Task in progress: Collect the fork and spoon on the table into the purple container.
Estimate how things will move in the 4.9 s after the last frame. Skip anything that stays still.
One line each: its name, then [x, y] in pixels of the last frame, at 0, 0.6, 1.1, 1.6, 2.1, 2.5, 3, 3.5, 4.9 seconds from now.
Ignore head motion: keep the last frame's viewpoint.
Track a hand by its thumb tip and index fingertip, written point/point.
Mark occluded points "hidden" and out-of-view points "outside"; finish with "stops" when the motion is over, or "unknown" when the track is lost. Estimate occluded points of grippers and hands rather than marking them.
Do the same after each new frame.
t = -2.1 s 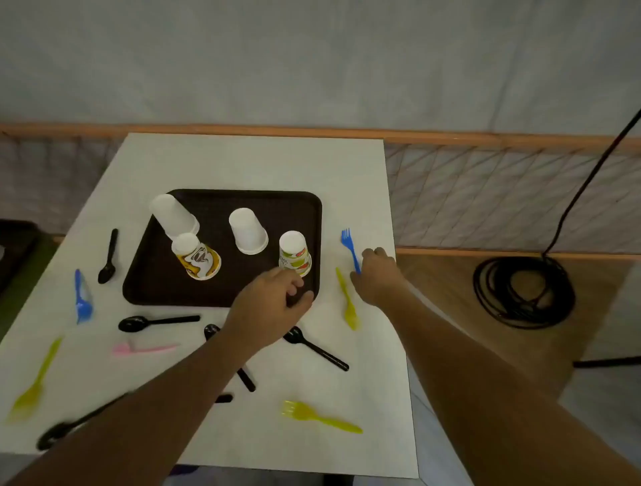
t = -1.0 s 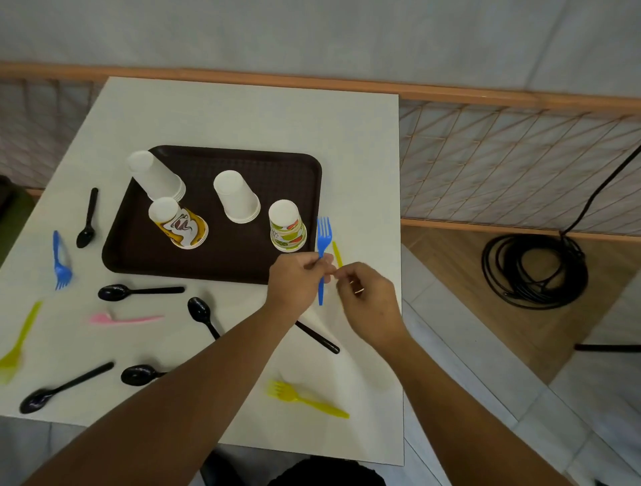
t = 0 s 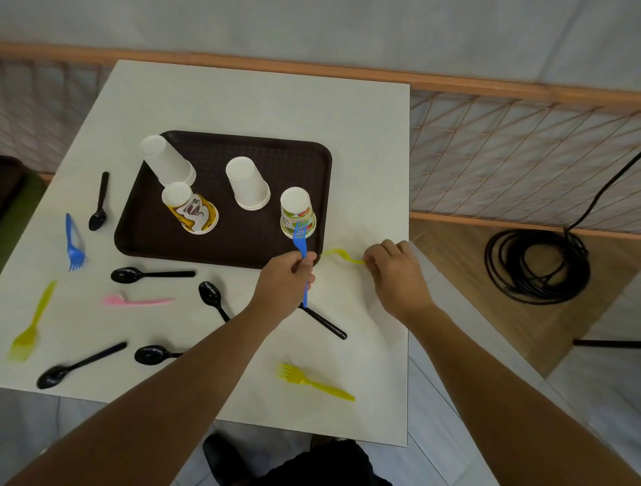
blue plastic fork: [302, 256] [307, 270] [261, 289] [243, 306] [234, 336] [224, 348] [201, 359] [133, 370] outside
yellow plastic fork: [351, 260] [305, 275] [244, 306] [211, 328] [192, 370] [169, 395] [99, 426] outside outside
yellow plastic fork: [314, 383] [314, 383] [314, 383] [314, 383] [314, 383] [291, 349] [222, 336] [158, 351] outside
black plastic spoon: [320, 319] [320, 319] [320, 319] [292, 314] [287, 362] [291, 338] [215, 320] [197, 315] outside
black plastic spoon: [219, 308] [219, 308] [219, 308] [219, 308] [219, 308] [219, 308] [219, 308] [219, 308] [33, 475]
left hand: [308, 257]/[312, 269] [311, 272]/[321, 267] [269, 281]/[273, 283] [251, 297]/[255, 304] [242, 328]/[248, 336] [232, 340]/[241, 351] [217, 352]/[221, 349] [149, 366]/[151, 363] outside
right hand: [375, 260]/[370, 262] [326, 279]/[317, 279] [309, 307]/[314, 295] [317, 323]/[315, 319] [296, 382]/[307, 367] [288, 361]/[296, 361] [214, 337]/[217, 345] [219, 328]/[234, 315] [70, 471]/outside

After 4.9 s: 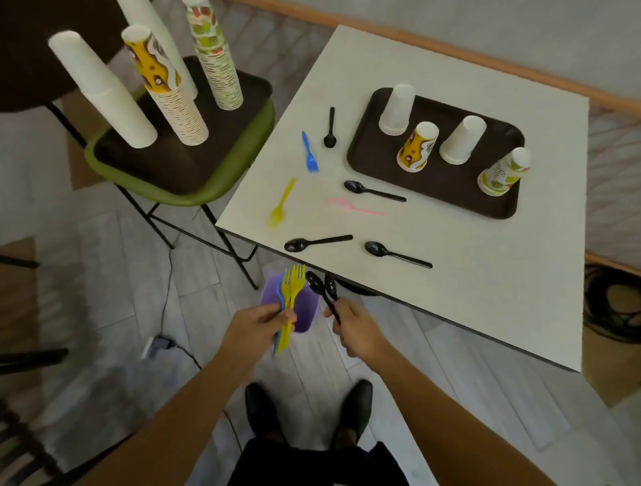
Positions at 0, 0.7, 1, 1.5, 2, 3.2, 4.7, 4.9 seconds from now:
blue plastic fork: [278, 306] [249, 295] [263, 295] hidden hidden hidden hidden hidden
yellow plastic fork: [285, 304] [253, 302] [267, 299] hidden hidden hidden hidden hidden
yellow plastic fork: [291, 304] [255, 299] [269, 297] hidden hidden hidden hidden hidden
black plastic spoon: [327, 298] [292, 299] [291, 298] [282, 294] stops
black plastic spoon: [334, 294] [295, 299] [291, 297] [276, 290] stops
black plastic spoon: [398, 256] [398, 256] [398, 256] [398, 256] [398, 256] [371, 227] [305, 194] [301, 194]
black plastic spoon: [319, 241] [319, 241] [319, 241] [319, 241] [319, 241] [328, 239] [301, 204] [296, 203]
left hand: [291, 314]/[297, 313] [255, 308]/[257, 309] [267, 307]/[269, 310] [277, 296]/[278, 302] [265, 289]/[265, 293] [331, 237]/[333, 238] [307, 181]/[317, 187] [303, 180]/[312, 188]
right hand: [340, 305]/[328, 317] [302, 316]/[299, 322] [299, 316]/[300, 315] [293, 303]/[308, 293] [288, 294]/[292, 290] [378, 237]/[380, 232] [314, 201]/[309, 199] [353, 191]/[348, 185]

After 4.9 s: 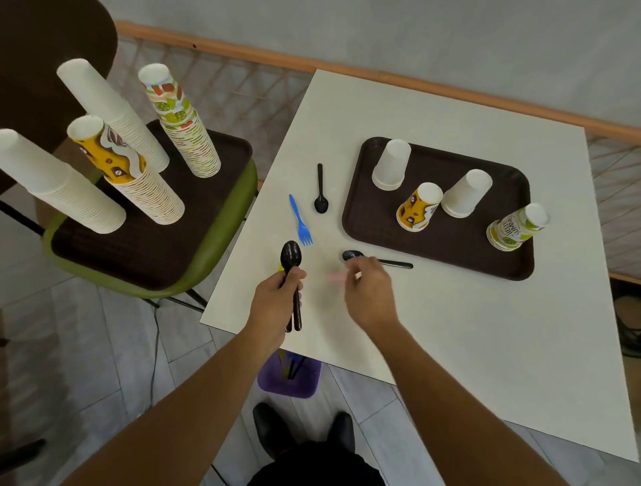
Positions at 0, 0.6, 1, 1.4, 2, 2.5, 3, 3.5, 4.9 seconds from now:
black plastic spoon: [295, 284] [290, 281] [285, 266] [273, 249] [273, 215] [266, 213] [216, 305] [235, 386] [263, 386]
black plastic spoon: [289, 286] [286, 283] [282, 267] [269, 250] [269, 217] [263, 215] [212, 304] [231, 385] [259, 383]
black plastic spoon: [379, 262] [367, 257] [302, 252] [277, 247] [278, 214] [270, 212] [220, 306] [237, 387] [267, 388]
black plastic spoon: [320, 189] [320, 189] [320, 189] [320, 189] [320, 189] [310, 165] [239, 300] [247, 384] [273, 387]
left hand: [296, 269]/[307, 277] [293, 270]/[302, 274] [285, 248]/[298, 256] [272, 237]/[284, 243] [273, 205]/[283, 211] [271, 206]/[276, 210] [227, 296]/[233, 297] [239, 381]/[249, 378] [265, 379]/[264, 366]
right hand: [354, 273]/[347, 265] [381, 269]/[374, 252] [307, 267]/[302, 262] [286, 250]/[280, 241] [329, 189]/[315, 176] [324, 166]/[322, 162] [230, 313]/[235, 313] [241, 391]/[238, 398] [283, 381]/[284, 377]

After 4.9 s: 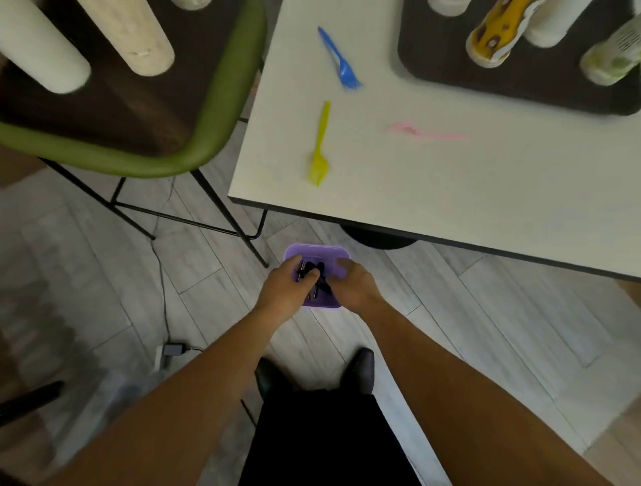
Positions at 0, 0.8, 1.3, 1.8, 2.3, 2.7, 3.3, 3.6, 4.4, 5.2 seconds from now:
pink plastic fork: [427, 133] [427, 133] [416, 153] [327, 79] [285, 90] [276, 84] [307, 69] [317, 67] [309, 80] [289, 96]
yellow plastic fork: [320, 145] [320, 145] [320, 145] [320, 145] [320, 145] [336, 91] [345, 25] [332, 26] [313, 55] [292, 72]
blue plastic fork: [340, 60] [340, 60] [340, 60] [340, 60] [340, 60] [340, 60] [340, 60] [340, 60] [340, 60] [324, 15]
left hand: [316, 270]/[308, 260] [323, 156]/[326, 161] [343, 130]/[345, 123] [342, 72]/[355, 89] [289, 83]/[299, 90] [279, 76]/[291, 81] [311, 54]/[316, 61] [328, 47]/[325, 61] [316, 63]/[316, 68] [295, 74]/[294, 81]
right hand: [333, 273]/[331, 271] [420, 151]/[409, 139] [452, 141]/[446, 141] [357, 115]/[346, 109] [341, 132]/[321, 125] [362, 109]/[361, 113] [363, 64]/[358, 44] [352, 53]/[344, 36] [360, 55]/[322, 29] [330, 33]/[337, 30]

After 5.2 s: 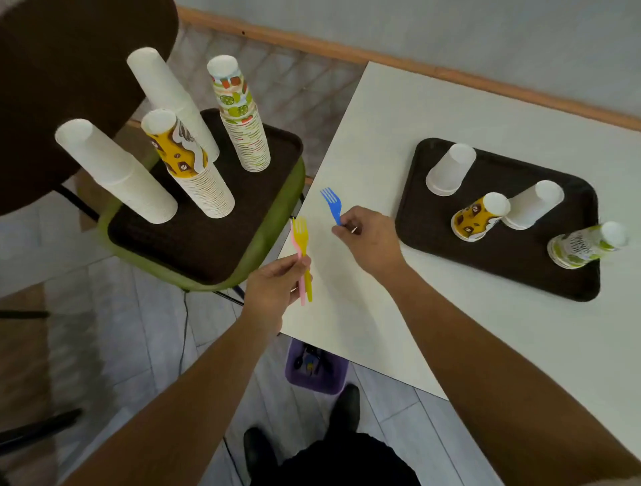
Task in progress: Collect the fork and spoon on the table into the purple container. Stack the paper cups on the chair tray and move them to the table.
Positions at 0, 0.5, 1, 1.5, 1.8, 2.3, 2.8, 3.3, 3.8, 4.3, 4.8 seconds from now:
pink plastic fork: [301, 269] [269, 356] [277, 397] [303, 367] [308, 369] hidden hidden hidden hidden hidden hidden
yellow plastic fork: [304, 257] [271, 355] [282, 399] [308, 372] [322, 378] hidden hidden hidden hidden hidden hidden
blue plastic fork: [335, 212] [308, 331] [315, 395] [315, 376] hidden hidden hidden hidden hidden hidden hidden
tall stack of yellow patterned paper cups: [189, 165] [189, 165] [189, 165] [189, 165] [189, 165] [189, 165] [189, 165] [189, 165] [194, 167] [195, 168] [198, 138]
left hand: [306, 260]/[306, 258] [279, 349]/[284, 345] [286, 402]/[285, 398] [308, 367]/[303, 385] [298, 375]/[283, 369] [268, 346]/[261, 333] [179, 242]/[166, 227] [201, 217]/[178, 198] [220, 214]/[200, 190] [223, 212]/[203, 193] [228, 206]/[202, 178]
right hand: [337, 228]/[341, 227] [312, 337]/[305, 344] [321, 416]/[312, 404] [333, 382]/[334, 373] [340, 387]/[343, 377] [292, 359]/[284, 355] [229, 243]/[229, 224] [148, 152]/[179, 108] [162, 162]/[181, 128] [163, 166]/[184, 131] [161, 126]/[183, 94]

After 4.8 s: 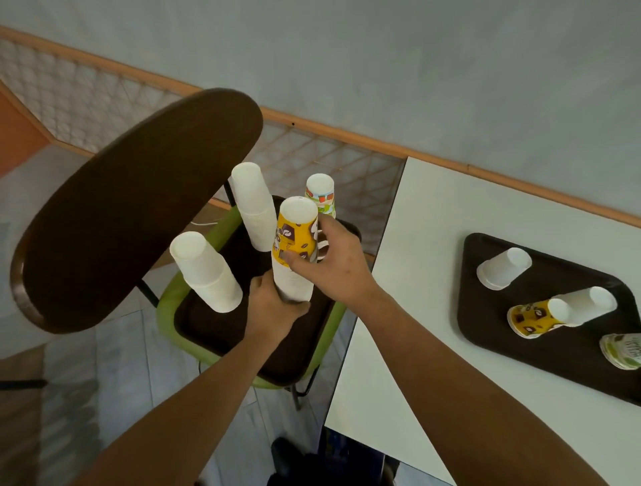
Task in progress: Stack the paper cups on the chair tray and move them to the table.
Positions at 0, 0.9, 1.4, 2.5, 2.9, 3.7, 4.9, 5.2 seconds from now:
tall stack of yellow patterned paper cups: [295, 248] [638, 168] outside outside outside hidden hidden hidden
tall stack of white paper cups: [206, 273] [206, 273] [206, 273] [206, 273] [206, 273] [206, 273] [217, 262] [280, 238]
left hand: [309, 307]/[283, 277] outside/[618, 199] outside/[629, 222] outside [573, 244]/[545, 189] [243, 329]/[218, 320] [254, 310]/[210, 270] [312, 303]/[269, 253]
right hand: [285, 253]/[302, 221] outside outside outside [609, 176]/[627, 152] [206, 271]/[224, 222] [191, 264]/[209, 225] [261, 235]/[282, 190]

